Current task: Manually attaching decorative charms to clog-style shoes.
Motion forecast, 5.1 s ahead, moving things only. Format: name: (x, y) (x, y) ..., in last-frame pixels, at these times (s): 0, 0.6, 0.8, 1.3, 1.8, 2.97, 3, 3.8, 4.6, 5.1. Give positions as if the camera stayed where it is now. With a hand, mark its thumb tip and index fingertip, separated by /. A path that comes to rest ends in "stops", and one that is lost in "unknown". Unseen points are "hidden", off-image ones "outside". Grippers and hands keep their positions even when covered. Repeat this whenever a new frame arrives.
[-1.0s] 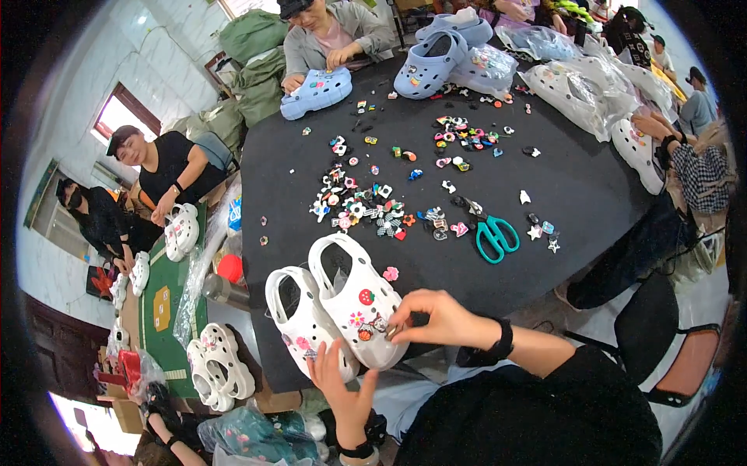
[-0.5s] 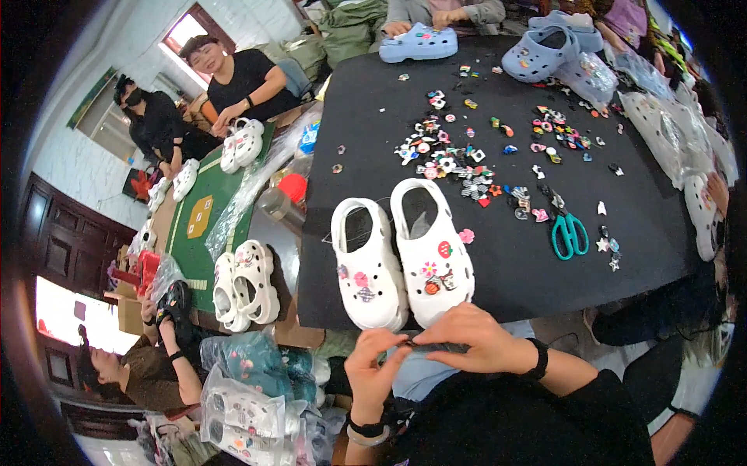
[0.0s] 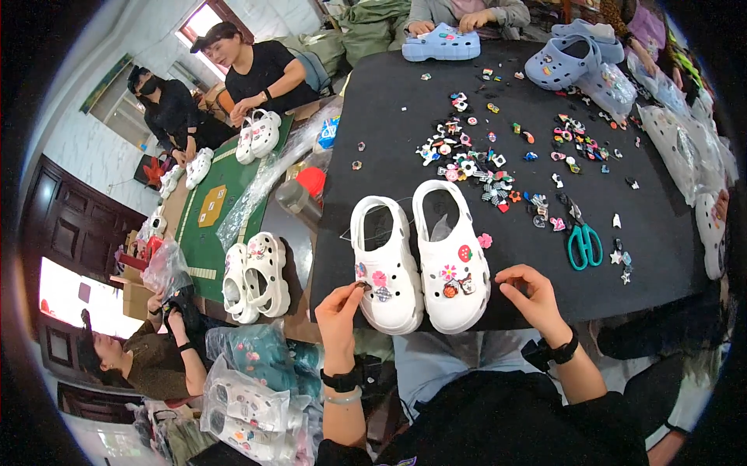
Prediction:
pair of white clogs with charms: (420, 262) (420, 262) (420, 262) (420, 262) (420, 262) (395, 291) (397, 292) (315, 317) (250, 271) hidden
left hand: (358, 292)/(356, 281) (355, 289)/(351, 280) (358, 289)/(356, 271) (371, 285)/(362, 267) (371, 261)/(365, 233) (385, 330)/(399, 321) (385, 333)/(399, 324) (273, 333)/(277, 322) (238, 249)/(236, 242) (364, 293)/(345, 269)
right hand: (502, 288)/(499, 278) (496, 298)/(494, 294) (494, 301)/(492, 295) (493, 300)/(495, 297) (496, 298)/(497, 295) (496, 302)/(497, 299) (496, 301)/(497, 299) (497, 301)/(498, 300) (487, 303)/(486, 298) (485, 299)/(482, 300)

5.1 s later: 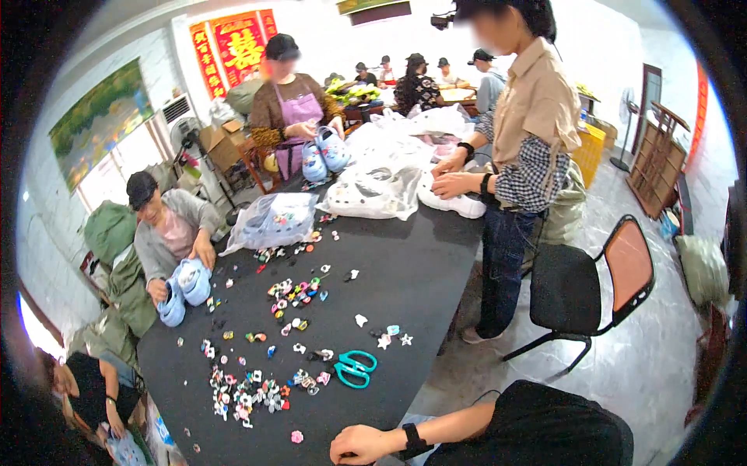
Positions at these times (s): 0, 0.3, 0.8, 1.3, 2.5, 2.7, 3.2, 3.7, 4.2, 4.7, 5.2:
teal-handled scissors: (350, 368) (350, 368) (350, 368) (350, 368) (350, 368) (350, 368) (350, 368) (346, 367) (361, 375) (385, 366) (392, 355)
right hand: (341, 461)/(342, 462) (337, 465)/(335, 465) (338, 465)/(336, 465) outside/(339, 465) (350, 462)/(347, 461) (351, 461)/(343, 456) (377, 392)/(364, 361) (371, 395)/(352, 364) (372, 402)/(370, 363) (397, 380)/(390, 357) (404, 369)/(400, 340)

